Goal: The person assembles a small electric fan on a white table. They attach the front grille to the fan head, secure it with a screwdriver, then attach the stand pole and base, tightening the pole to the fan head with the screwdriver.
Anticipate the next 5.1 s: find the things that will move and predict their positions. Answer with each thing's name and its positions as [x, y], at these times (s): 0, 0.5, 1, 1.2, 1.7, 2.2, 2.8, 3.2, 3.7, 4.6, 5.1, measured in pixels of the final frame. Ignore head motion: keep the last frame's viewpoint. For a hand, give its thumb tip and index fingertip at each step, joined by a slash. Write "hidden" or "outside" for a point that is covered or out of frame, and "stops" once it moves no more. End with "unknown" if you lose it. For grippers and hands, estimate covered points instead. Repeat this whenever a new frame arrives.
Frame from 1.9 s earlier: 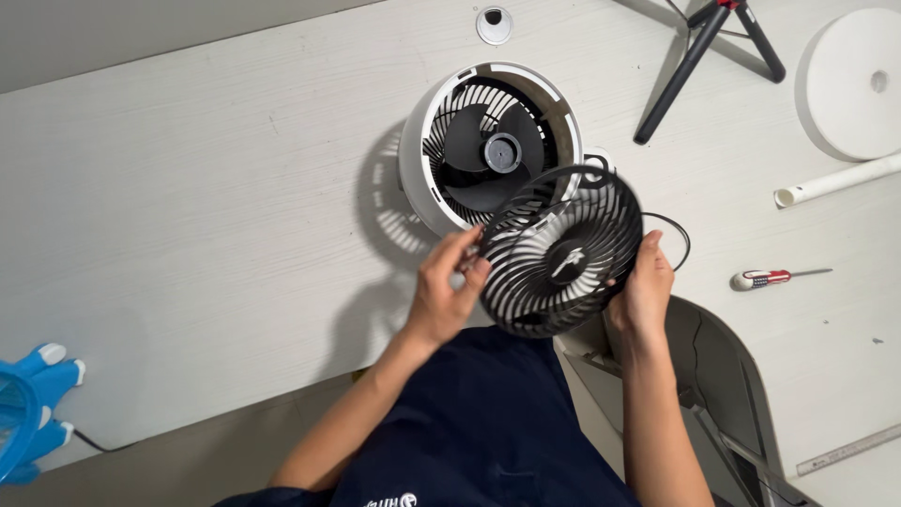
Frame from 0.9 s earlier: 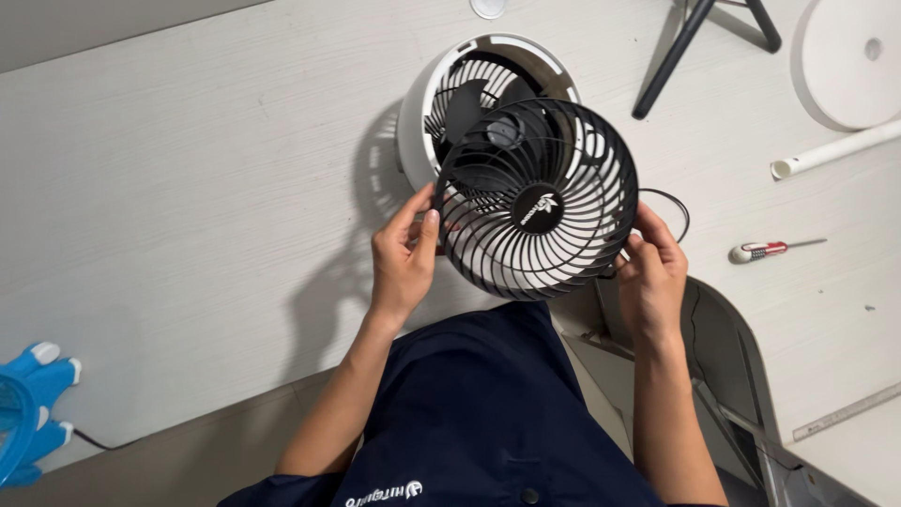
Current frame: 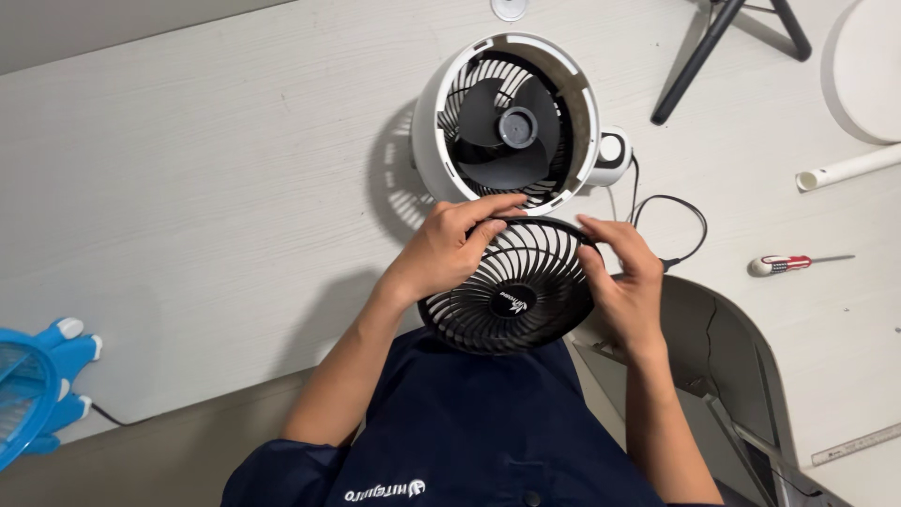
black round fan grille: [510, 289] [547, 187] [545, 135] [543, 135] [541, 137] [540, 134] [546, 137] [542, 142] [539, 139] [543, 144] [545, 143]
left hand: [506, 219]/[524, 194] [460, 187]/[456, 155] [474, 109]/[467, 82] [470, 109]/[465, 85] [478, 109]/[466, 96] [476, 113]/[462, 99] [474, 120]/[461, 108] [475, 120]/[462, 110] [470, 118]/[460, 105] [476, 104]/[475, 92] [476, 104]/[475, 99]
right hand: [581, 248]/[583, 221] [635, 179]/[627, 170] [621, 142]/[617, 144] [621, 147]/[618, 149] [619, 148]/[619, 145] [617, 140]/[616, 138] [629, 137]/[626, 135] [618, 143]/[616, 140] [615, 143]/[613, 143] [619, 151]/[618, 151] [542, 157]/[566, 105]

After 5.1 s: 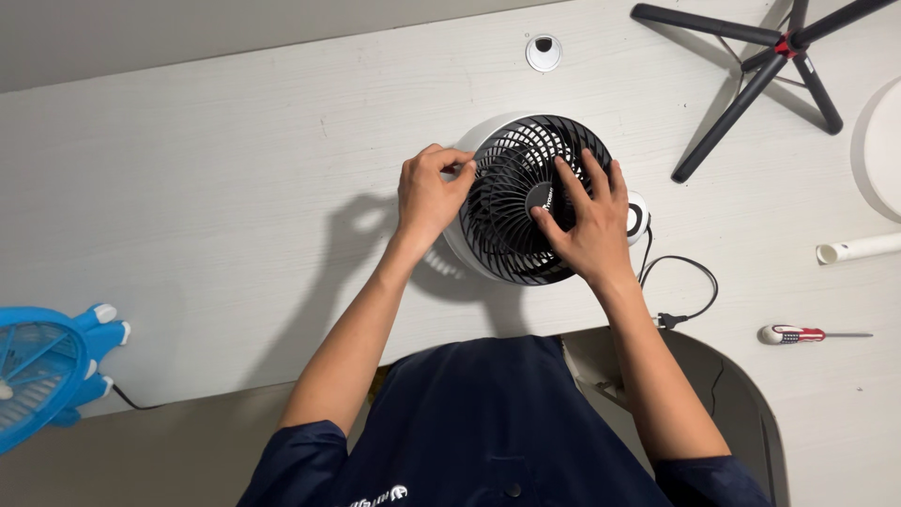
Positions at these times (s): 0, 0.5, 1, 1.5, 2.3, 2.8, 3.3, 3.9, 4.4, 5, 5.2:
black round fan grille: [539, 200] [532, 200] [529, 202] [526, 203] [521, 219] [500, 236] [503, 251] [528, 244] [551, 229] [558, 223] [557, 221]
white fan head with cord: [532, 197] [524, 197] [519, 200] [515, 202] [508, 219] [499, 230] [506, 232] [555, 186] stops
left hand: [471, 163]/[471, 157] [475, 149]/[486, 133] [484, 136]/[469, 148] [491, 132]/[481, 128] [491, 141]/[476, 150] [445, 173]/[452, 164] [442, 209]/[447, 191] [447, 226]/[453, 208] [480, 220]/[477, 205] [485, 221]/[482, 212] [483, 222]/[480, 212]
right hand: [537, 212]/[560, 164] [530, 210]/[558, 168] [526, 209]/[560, 173] [520, 208]/[557, 181] [514, 223]/[553, 199] [581, 267]/[589, 247] [546, 272]/[555, 254] [603, 252]/[609, 230] [628, 222]/[628, 213] [629, 204]/[631, 196] [628, 201]/[631, 193]

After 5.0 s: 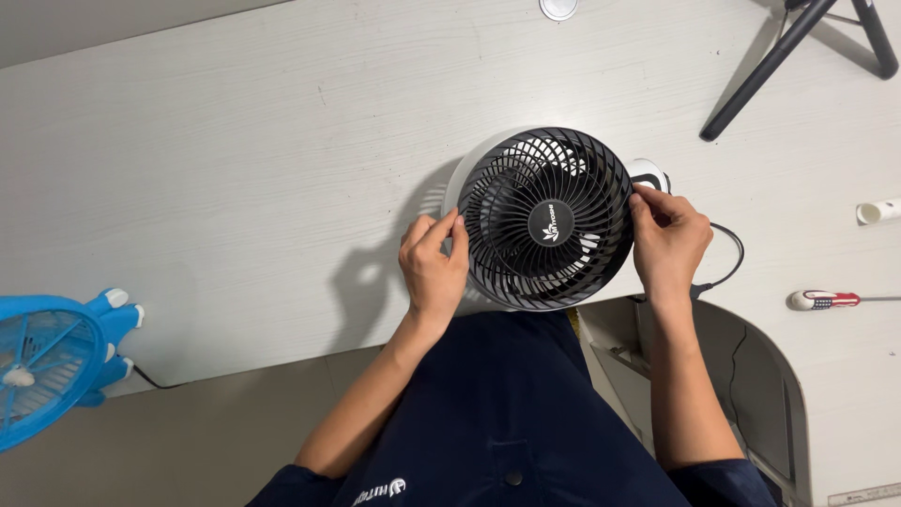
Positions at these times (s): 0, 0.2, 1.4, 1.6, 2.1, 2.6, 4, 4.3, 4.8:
black round fan grille: [548, 220] [548, 217] [550, 226] [546, 226] [545, 243] [492, 231] [501, 230] [519, 242] [532, 224]
white fan head with cord: [538, 215] [538, 215] [538, 215] [538, 215] [520, 209] [412, 159] [476, 179] [506, 202] [535, 219]
left hand: [461, 220]/[458, 208] [460, 220]/[457, 208] [467, 234]/[463, 226] [465, 236]/[464, 208] [483, 198]/[480, 187] [466, 217]/[463, 208] [453, 203]/[451, 196] [472, 229]/[444, 186] [478, 254]/[433, 195]
right hand: [637, 196]/[641, 185] [636, 193]/[640, 182] [634, 196]/[637, 184] [629, 196]/[632, 186] [628, 212]/[630, 200] [528, 182]/[525, 162] [527, 185]/[527, 158] [598, 194]/[598, 169] [617, 217]/[621, 193]

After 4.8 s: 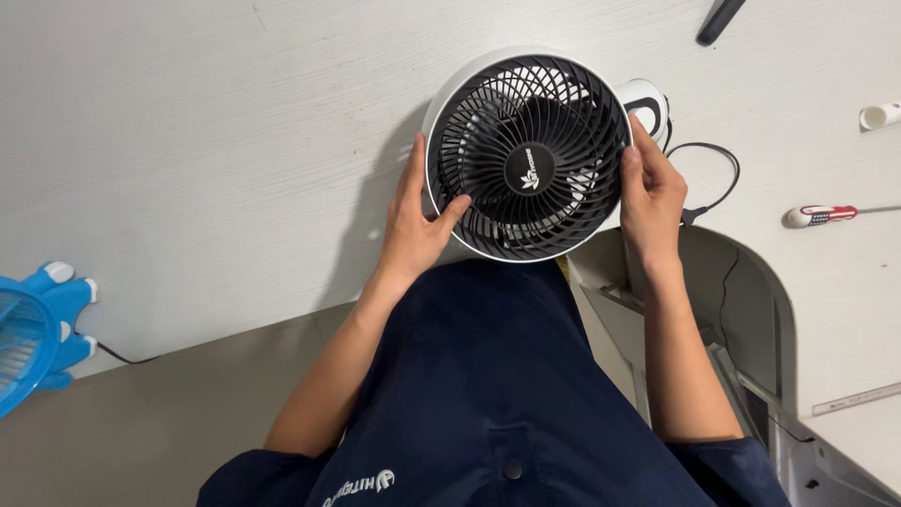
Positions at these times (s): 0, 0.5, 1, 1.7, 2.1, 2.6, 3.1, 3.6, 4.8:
black round fan grille: [529, 162] [525, 147] [514, 150] [510, 149] [514, 137] [540, 148] [519, 119] stops
white fan head with cord: [529, 155] [530, 149] [519, 150] [514, 151] [518, 142] [537, 149] [520, 115] stops
flag-patterned screwdriver: [839, 213] [839, 213] [839, 213] [839, 213] [839, 213] [839, 213] [810, 239] [749, 226] [811, 379]
tiny metal screw: [859, 276] [859, 276] [859, 276] [859, 276] [859, 276] [859, 276] [859, 276] [859, 276] [846, 303]
left hand: [470, 199]/[416, 133] [487, 214]/[431, 112] [472, 201]/[426, 110] [477, 208]/[438, 126] [491, 203]/[448, 138] [555, 220]/[539, 166] [688, 263]/[703, 240] [783, 273]/[796, 256] [844, 282]/[838, 286]
right hand: [628, 148]/[633, 120] [618, 181]/[624, 157] [595, 194]/[610, 172] [612, 176]/[613, 158] [623, 167]/[626, 149] [667, 238]/[703, 209] [815, 278]/[847, 241] [792, 259]/[796, 230] [888, 405]/[889, 405]

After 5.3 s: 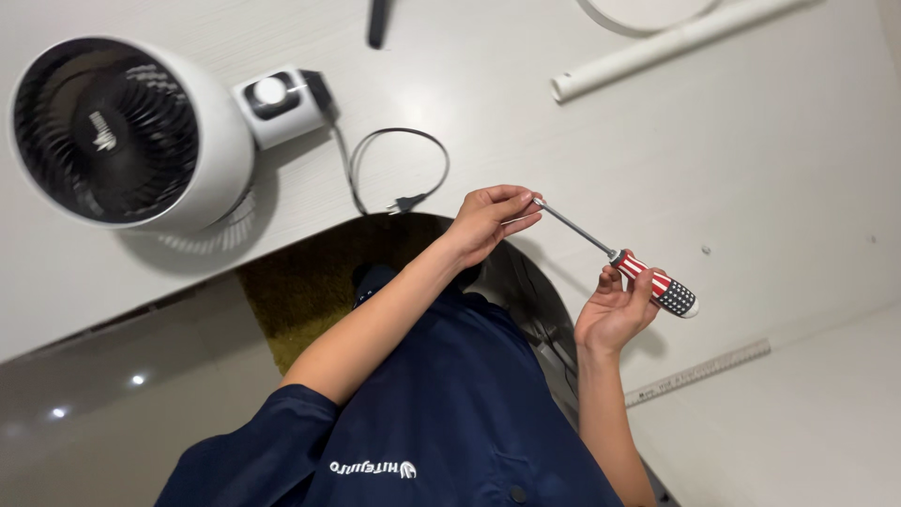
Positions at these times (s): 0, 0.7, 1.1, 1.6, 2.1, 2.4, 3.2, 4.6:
flag-patterned screwdriver: [626, 263] [407, 243] [305, 236] [311, 189] [379, 30] [350, 38] [295, 45] [11, 15]
tiny metal screw: [538, 201] [246, 252] [96, 282] [89, 202] [272, 84] [249, 97] [214, 97] hidden
left hand: [524, 194]/[535, 197] [268, 244]/[280, 236] [148, 270]/[151, 262] [158, 198]/[142, 183] [254, 142]/[213, 98] [260, 143]/[231, 109] [254, 141]/[228, 103] [258, 155]/[231, 103]
right hand: [651, 272]/[650, 266] [421, 241]/[430, 232] [322, 225]/[310, 234] [327, 171]/[315, 185] [368, 19]/outside [351, 32]/outside [297, 48]/outside [59, 26]/outside

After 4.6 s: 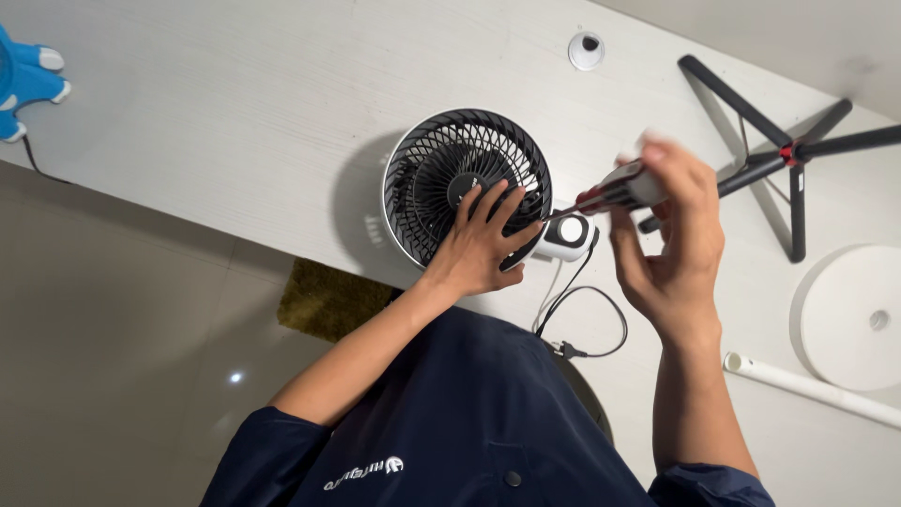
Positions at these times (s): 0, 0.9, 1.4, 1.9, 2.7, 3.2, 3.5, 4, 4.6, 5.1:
flag-patterned screwdriver: [612, 194] [580, 200] [573, 190] [594, 197] [597, 205] [603, 192] [591, 183] [597, 183] [620, 196] [614, 195]
left hand: [520, 269]/[540, 227] [524, 263]/[543, 221] [527, 259]/[544, 218] [524, 262]/[544, 220] [526, 259]/[545, 219] [528, 256]/[549, 214] [530, 253]/[548, 212] [531, 258]/[548, 216] stops
right hand: [616, 208]/[646, 157] [569, 200]/[605, 163] [584, 183]/[596, 146] [574, 177]/[621, 154] [574, 192]/[605, 163] [578, 175]/[605, 150] [602, 194]/[596, 143] [593, 201]/[607, 144] [605, 198]/[645, 156] [607, 194]/[639, 142]

